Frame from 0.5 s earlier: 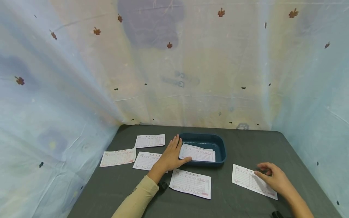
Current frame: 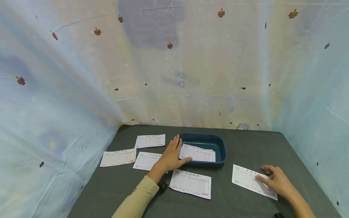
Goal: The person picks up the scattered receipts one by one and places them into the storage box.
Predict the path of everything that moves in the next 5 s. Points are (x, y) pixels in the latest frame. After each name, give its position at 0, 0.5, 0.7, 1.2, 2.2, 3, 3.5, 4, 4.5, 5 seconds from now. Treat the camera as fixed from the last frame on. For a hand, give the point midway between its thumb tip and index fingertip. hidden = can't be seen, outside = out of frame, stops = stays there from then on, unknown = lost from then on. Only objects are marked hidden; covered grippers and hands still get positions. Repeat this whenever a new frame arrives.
white printed receipt: (254, 181) (254, 181) (254, 181) (254, 181) (254, 182) (250, 171) (251, 162) (252, 154) (243, 149) (231, 148)
right hand: (258, 173) (258, 178) (258, 179) (258, 180) (259, 175) (259, 167) (261, 159) (263, 153) (253, 147) (240, 145)

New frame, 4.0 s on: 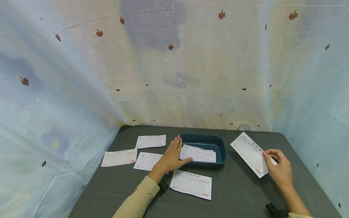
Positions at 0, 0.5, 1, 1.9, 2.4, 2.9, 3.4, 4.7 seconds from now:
white printed receipt: (252, 154) (243, 149) (231, 148) (217, 147) (210, 147) (206, 147) (204, 148) (200, 152)
right hand: (264, 154) (254, 148) (241, 145) (224, 142) (217, 142) (213, 141) (209, 142) (205, 147)

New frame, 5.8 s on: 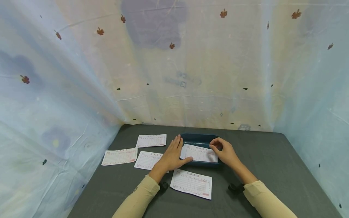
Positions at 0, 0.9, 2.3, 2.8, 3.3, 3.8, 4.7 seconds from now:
right hand: (208, 146) (215, 157) (210, 177) (209, 181) (207, 183) (207, 185) (209, 187)

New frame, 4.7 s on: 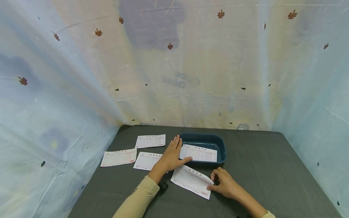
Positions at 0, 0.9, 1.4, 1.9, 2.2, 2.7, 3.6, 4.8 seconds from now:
white printed receipt: (192, 180) (197, 178) (204, 176) (212, 171) (215, 168) (218, 161) (211, 149) (202, 150)
right hand: (208, 187) (211, 181) (216, 172) (224, 165) (227, 162) (230, 155) (224, 146) (213, 145)

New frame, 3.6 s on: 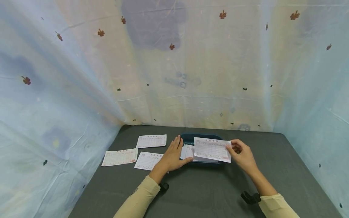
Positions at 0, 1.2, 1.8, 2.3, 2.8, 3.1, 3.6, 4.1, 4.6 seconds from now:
white printed receipt: (212, 150) (203, 150) (203, 152) (200, 155) stops
right hand: (225, 146) (214, 146) (215, 144) (216, 143) (213, 145) stops

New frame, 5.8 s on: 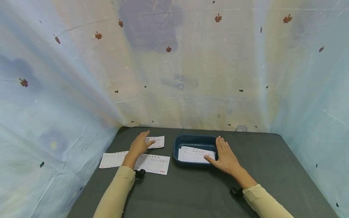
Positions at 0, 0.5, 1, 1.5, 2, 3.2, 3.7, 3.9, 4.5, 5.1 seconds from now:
white printed receipt: (153, 142) (153, 142) (150, 142) (150, 143) (151, 142) (153, 143) (155, 142) (155, 139) (156, 130) (166, 131)
left hand: (149, 137) (142, 138) (138, 141) (137, 144) (137, 142) (137, 139) (139, 136) (139, 134) (138, 128) (148, 129)

